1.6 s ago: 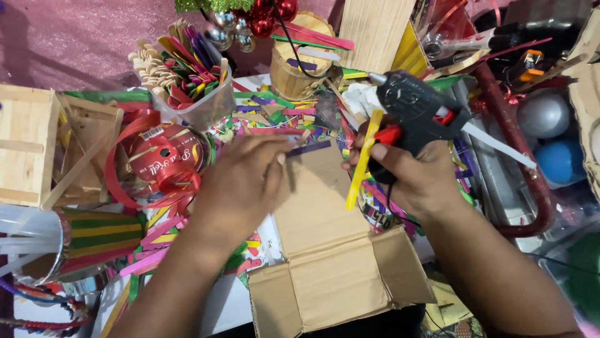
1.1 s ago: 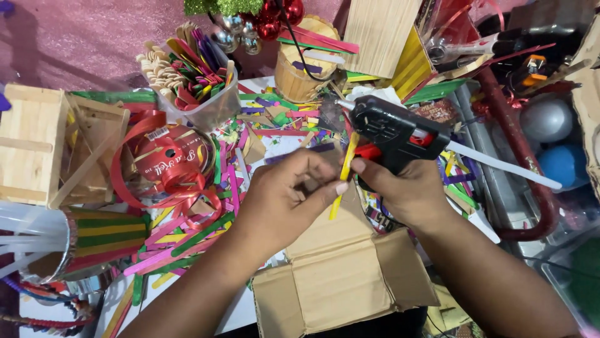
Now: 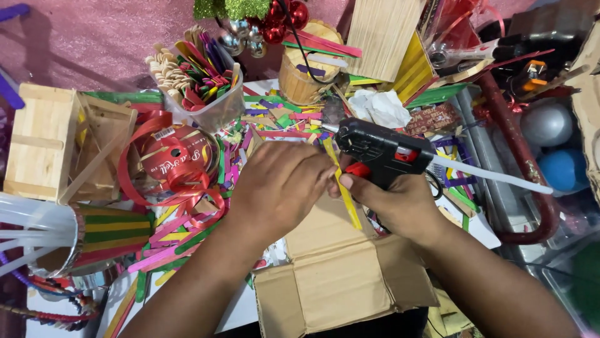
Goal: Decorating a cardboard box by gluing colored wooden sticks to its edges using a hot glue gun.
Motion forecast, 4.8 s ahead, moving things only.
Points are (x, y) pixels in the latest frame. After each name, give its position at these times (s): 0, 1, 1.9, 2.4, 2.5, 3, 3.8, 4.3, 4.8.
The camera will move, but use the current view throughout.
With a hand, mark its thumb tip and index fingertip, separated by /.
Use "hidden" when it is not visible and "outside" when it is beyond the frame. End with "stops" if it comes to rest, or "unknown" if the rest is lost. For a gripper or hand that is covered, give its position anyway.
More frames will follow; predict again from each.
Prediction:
black hot glue gun: (384, 150) (382, 157) (387, 127) (403, 128) (400, 129) (407, 131) (406, 126) (403, 131) (405, 133)
yellow wooden stick: (343, 185) (348, 196) (325, 162) (333, 159) (331, 161) (330, 158) (329, 153) (330, 159) (331, 161)
left hand: (330, 169)/(331, 162) (334, 186)/(325, 179) (301, 172)/(307, 164) (309, 162)/(319, 163) (307, 166)/(317, 168) (319, 160)/(316, 160) (275, 154)/(296, 144) (302, 157)/(306, 155) (310, 165)/(310, 164)
right hand: (331, 182)/(331, 174) (348, 190)/(348, 179) (357, 160)/(356, 153) (368, 155)/(368, 150) (368, 156)/(368, 150) (364, 158)/(369, 159) (365, 151)/(366, 148) (366, 158)/(368, 155) (369, 159)/(369, 159)

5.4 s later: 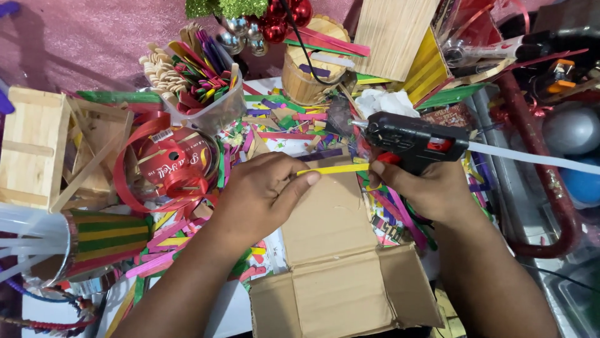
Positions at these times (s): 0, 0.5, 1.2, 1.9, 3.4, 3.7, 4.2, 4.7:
black hot glue gun: (414, 140) (422, 137) (388, 152) (409, 141) (360, 175) (363, 174) (360, 171) (361, 170)
yellow wooden stick: (334, 169) (339, 166) (333, 178) (318, 161) (276, 152) (275, 150) (275, 151) (269, 150)
left hand: (313, 174)/(310, 177) (290, 171)/(311, 167) (330, 184)/(333, 173) (307, 173)/(320, 165) (269, 146)/(261, 149) (263, 143)/(258, 147) (263, 144)/(257, 147) (256, 143)/(249, 147)
right hand: (379, 166)/(379, 164) (374, 162)/(376, 159) (348, 175)/(351, 166) (365, 174)/(365, 153) (354, 188)/(352, 178) (357, 188)/(357, 177) (355, 186)/(352, 182) (357, 182)/(359, 182)

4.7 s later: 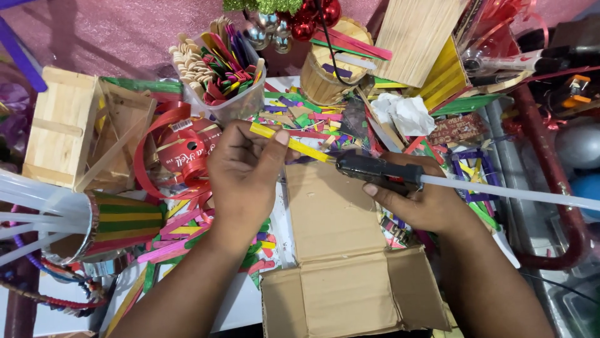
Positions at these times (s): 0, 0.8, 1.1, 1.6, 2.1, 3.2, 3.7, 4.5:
black hot glue gun: (378, 170) (378, 171) (378, 170) (379, 171) (405, 158) (400, 175) (394, 173) (441, 166)
yellow wooden stick: (291, 144) (296, 147) (288, 144) (288, 143) (297, 145) (355, 186) (349, 177) (387, 145)
left hand: (279, 136)/(271, 140) (285, 138)/(277, 143) (278, 137)/(272, 141) (277, 134)/(269, 139) (290, 135)/(287, 139) (350, 172)/(342, 179) (340, 173)/(337, 146) (350, 179)/(349, 162)
right hand: (374, 181)/(375, 181) (372, 184)/(372, 182) (375, 182)/(374, 181) (375, 185)/(373, 182) (381, 175)/(382, 173) (359, 186)/(365, 172) (360, 179)/(365, 164) (381, 170)/(394, 163)

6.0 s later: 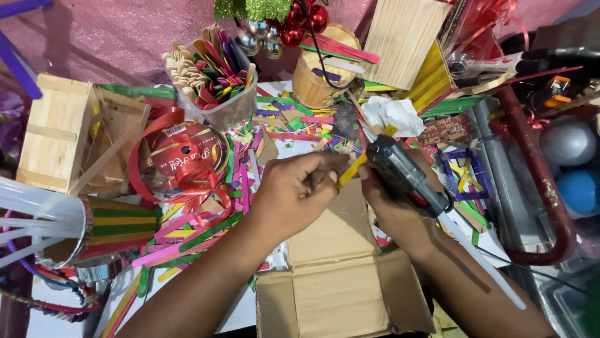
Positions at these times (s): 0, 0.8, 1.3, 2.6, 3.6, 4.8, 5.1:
black hot glue gun: (405, 176) (394, 181) (379, 193) (448, 147) (423, 146) (397, 161) (394, 161)
yellow wooden stick: (363, 159) (362, 157) (358, 155) (389, 144) (371, 150) (337, 137) (340, 140)
left hand: (332, 174)/(339, 174) (342, 174)/(340, 175) (334, 175)/(329, 178) (278, 175)/(281, 167) (349, 202)/(337, 185) (323, 172)/(327, 159) (324, 175)/(328, 161)
right hand: (372, 162)/(379, 163) (363, 165)/(376, 162) (352, 177)/(359, 172) (396, 143)/(403, 145) (372, 154)/(381, 147) (373, 164)/(372, 160) (377, 164)/(377, 165)

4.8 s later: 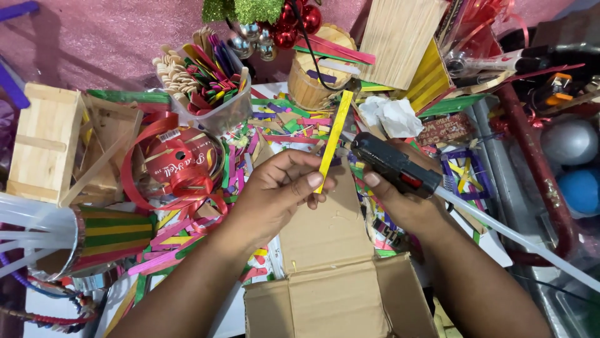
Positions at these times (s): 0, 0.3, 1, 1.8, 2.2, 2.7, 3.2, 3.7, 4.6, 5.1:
black hot glue gun: (395, 165) (392, 165) (397, 164) (383, 175) (377, 181) (371, 187) (368, 191) (363, 195) (375, 188) (387, 178)
yellow wooden stick: (334, 141) (336, 144) (339, 144) (332, 140) (329, 138) (323, 129) (313, 130) (301, 127) (321, 139) (332, 147)
left hand: (319, 177)/(324, 163) (321, 180)/(325, 165) (321, 182)/(326, 166) (317, 179)/(322, 163) (316, 177)/(319, 160) (312, 177)/(312, 160) (312, 180)/(308, 162) (305, 171)/(301, 156) (312, 179)/(312, 163) (317, 187)/(321, 170)
right hand: (370, 168)/(369, 164) (375, 168)/(375, 169) (373, 166)/(373, 166) (359, 177)/(361, 176) (357, 186)/(359, 185) (355, 194)/(360, 196) (353, 200)/(361, 201) (353, 203)/(361, 205) (361, 194)/(361, 195) (363, 186)/(360, 185)

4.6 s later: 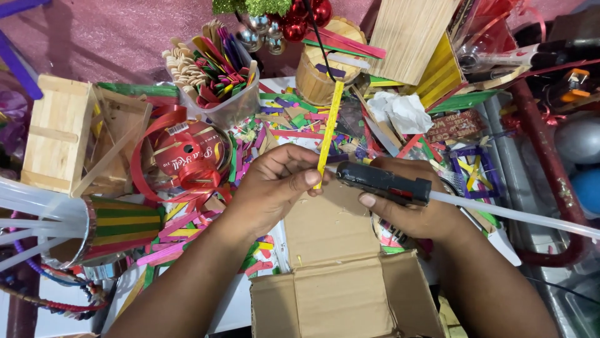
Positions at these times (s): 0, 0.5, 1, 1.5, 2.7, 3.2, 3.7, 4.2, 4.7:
black hot glue gun: (383, 184) (395, 174) (408, 159) (519, 132) (514, 149) (508, 149) stops
yellow wooden stick: (329, 134) (340, 142) (334, 144) (317, 138) (332, 154) (329, 168) (322, 167) (330, 173) (322, 171)
left hand: (319, 174)/(319, 158) (324, 182)/(328, 165) (317, 181)/(324, 165) (300, 181)/(302, 161) (308, 198)/(311, 179) (300, 185)/(298, 175) (293, 175)/(295, 165) (274, 173)/(279, 161) (276, 165)/(295, 155)
right hand: (369, 190)/(368, 191) (371, 182)/(368, 180) (382, 168)/(386, 166) (501, 147)/(510, 147) (490, 168)/(500, 190) (397, 203)/(402, 181) (346, 171)/(336, 156) (359, 177)/(351, 162) (355, 179)/(348, 162)

